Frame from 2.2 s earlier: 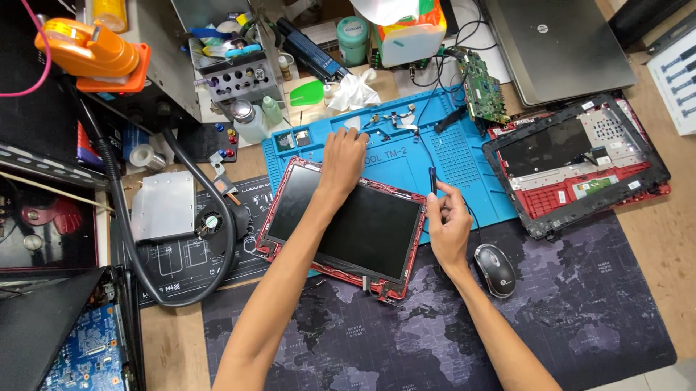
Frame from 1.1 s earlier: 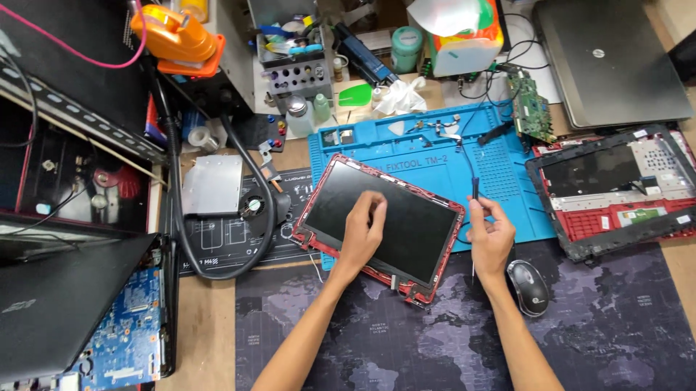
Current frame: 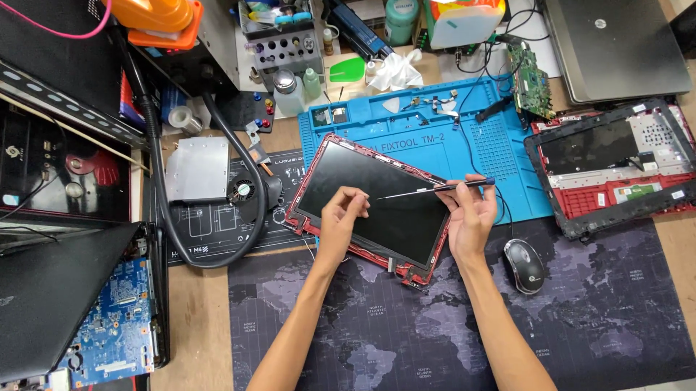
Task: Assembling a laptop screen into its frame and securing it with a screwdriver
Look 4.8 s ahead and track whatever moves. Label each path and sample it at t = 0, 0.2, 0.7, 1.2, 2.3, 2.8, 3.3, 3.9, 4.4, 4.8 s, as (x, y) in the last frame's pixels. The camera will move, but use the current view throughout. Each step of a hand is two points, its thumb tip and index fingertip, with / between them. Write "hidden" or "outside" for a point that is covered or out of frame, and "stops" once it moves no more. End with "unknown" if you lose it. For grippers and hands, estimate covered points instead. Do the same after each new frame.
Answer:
left hand: (361, 195)/(367, 197) (352, 193)/(357, 196) (348, 189)/(353, 195) (392, 129)/(392, 128) (382, 123)/(388, 121) (379, 124)/(389, 119) (381, 127)/(390, 124) (381, 133)/(391, 122) (383, 125)/(397, 121) (388, 122)/(395, 122)
right hand: (461, 185)/(471, 177) (457, 185)/(466, 176) (455, 186)/(464, 179) (452, 189)/(459, 180) stops

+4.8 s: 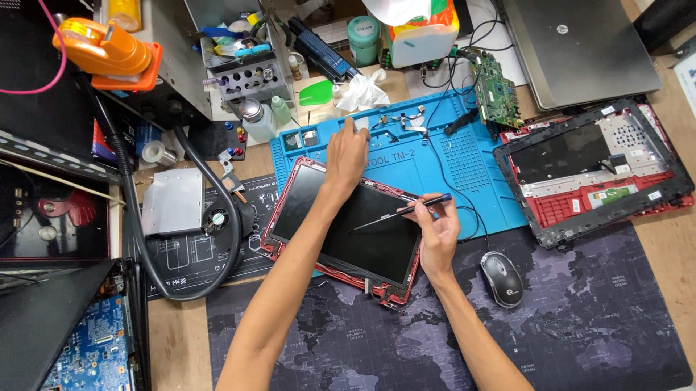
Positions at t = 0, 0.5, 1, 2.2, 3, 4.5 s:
dark precision screwdriver: (406, 211) (408, 211) (405, 210) (411, 207) (410, 207) (378, 196)
tiny screw: hidden hidden (336, 229) (342, 216) (345, 215) (326, 222)
left hand: (359, 141)/(366, 140) (366, 141)/(370, 141) (328, 204)/(332, 204) (336, 213)/(342, 220) (339, 213)/(345, 221) (307, 254)/(293, 238)
right hand: (420, 205)/(426, 197) (421, 205)/(428, 197) (425, 204)/(432, 197) (434, 206)/(442, 199) (432, 207)/(440, 199) (389, 188)/(429, 172)

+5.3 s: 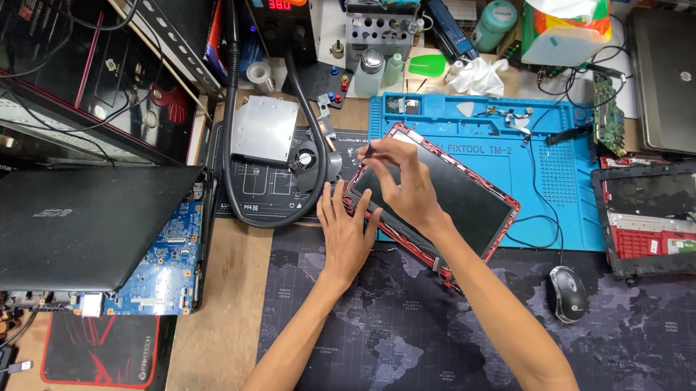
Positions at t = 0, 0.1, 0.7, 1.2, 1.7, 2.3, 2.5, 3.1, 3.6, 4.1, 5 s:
dark precision screwdriver: (364, 163) (364, 162) (362, 165) (358, 158) (361, 160) (357, 162) (357, 160) (356, 163) (366, 167) (461, 155) (494, 176)
left hand: (380, 209)/(368, 192) (381, 210)/(368, 193) (381, 211)/(368, 192) (379, 211)/(368, 196) (380, 211)/(369, 195) (376, 211)/(369, 194) (377, 211)/(368, 195) (376, 212)/(367, 199) (379, 212)/(368, 196) (382, 213)/(371, 194) (405, 263)/(408, 251)
right hand: (369, 160)/(374, 142) (368, 159)/(373, 141) (357, 161)/(362, 149) (355, 159)/(352, 146) (357, 159)/(359, 149) (351, 162)/(355, 153) (352, 163)/(350, 148) (351, 167)/(352, 152) (364, 174)/(371, 142) (455, 170)/(458, 147) (494, 187)/(497, 199)

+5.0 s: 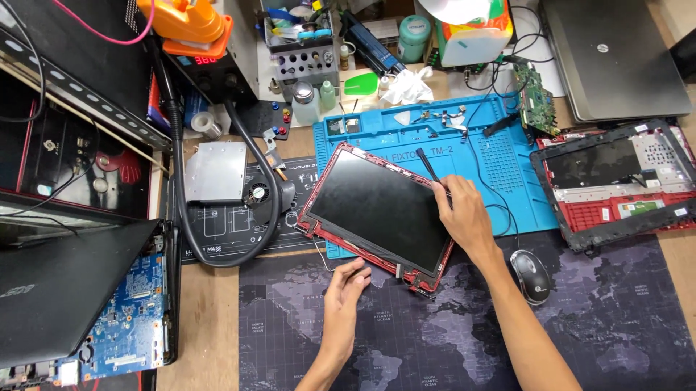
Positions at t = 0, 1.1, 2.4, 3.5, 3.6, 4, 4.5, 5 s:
laptop screen in red frame: (380, 217) (377, 228) (394, 225) (383, 223) stops
dark precision screwdriver: (434, 177) (440, 181) (390, 277) (463, 209) (475, 202) (487, 189) stops
left hand: (359, 276)/(363, 264) (341, 267)/(334, 251) (378, 173)/(391, 166) (382, 189)/(394, 177) (382, 190)/(394, 178) (384, 181)/(395, 173) (407, 140)/(410, 139) (403, 136)/(407, 135)
right hand: (435, 187)/(442, 198) (444, 193)/(448, 211) (400, 291)/(382, 283) (451, 225)/(449, 242) (450, 226)/(464, 231) (462, 198)/(482, 214) (470, 197)/(473, 212) (473, 195)/(469, 211)

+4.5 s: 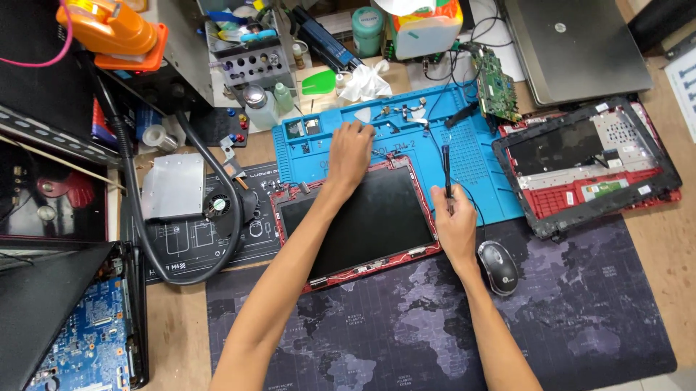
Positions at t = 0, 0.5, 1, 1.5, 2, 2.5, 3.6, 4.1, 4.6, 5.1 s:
dark precision screwdriver: (448, 182) (447, 183) (441, 180) (433, 203) (394, 207) (394, 208) (394, 208) (383, 200) (288, 185) (252, 200)
left hand: (370, 137)/(372, 136) (368, 132)/(371, 131) (371, 151)/(371, 154) (333, 219)/(336, 222) (325, 217)/(330, 220) (324, 216)/(328, 219) (333, 222)/(324, 212) (275, 231)/(269, 220) (277, 234)/(262, 214) (280, 234)/(258, 212)
right hand: (435, 192)/(439, 207) (438, 189)/(435, 206) (445, 191)/(430, 194) (442, 194)/(439, 185) (411, 207)/(413, 198) (411, 208)/(413, 201) (413, 208)/(418, 198) (400, 196)/(411, 182) (292, 184)/(305, 161) (257, 198)/(252, 183)

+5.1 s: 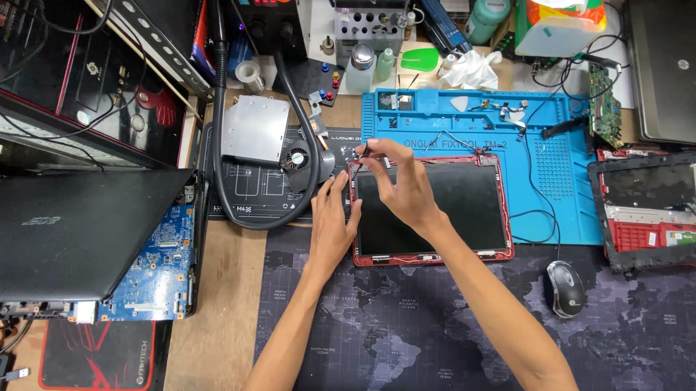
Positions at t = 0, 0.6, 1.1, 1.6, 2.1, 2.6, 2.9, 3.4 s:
dark precision screwdriver: (362, 160) (358, 156) (353, 154) (352, 159) (351, 155) (354, 153) (407, 143) (501, 205)
left hand: (360, 201)/(346, 173) (359, 202)/(347, 174) (362, 203)/(348, 175) (361, 203)/(349, 175) (362, 204)/(349, 175) (362, 204)/(350, 176) (361, 203)/(351, 178) (361, 210)/(355, 187)
right hand: (364, 159)/(371, 142) (354, 156)/(361, 141) (352, 157)/(353, 146) (348, 157)/(351, 148) (350, 156)/(349, 148) (347, 160)/(351, 138) (398, 156)/(402, 142) (493, 199)/(491, 219)

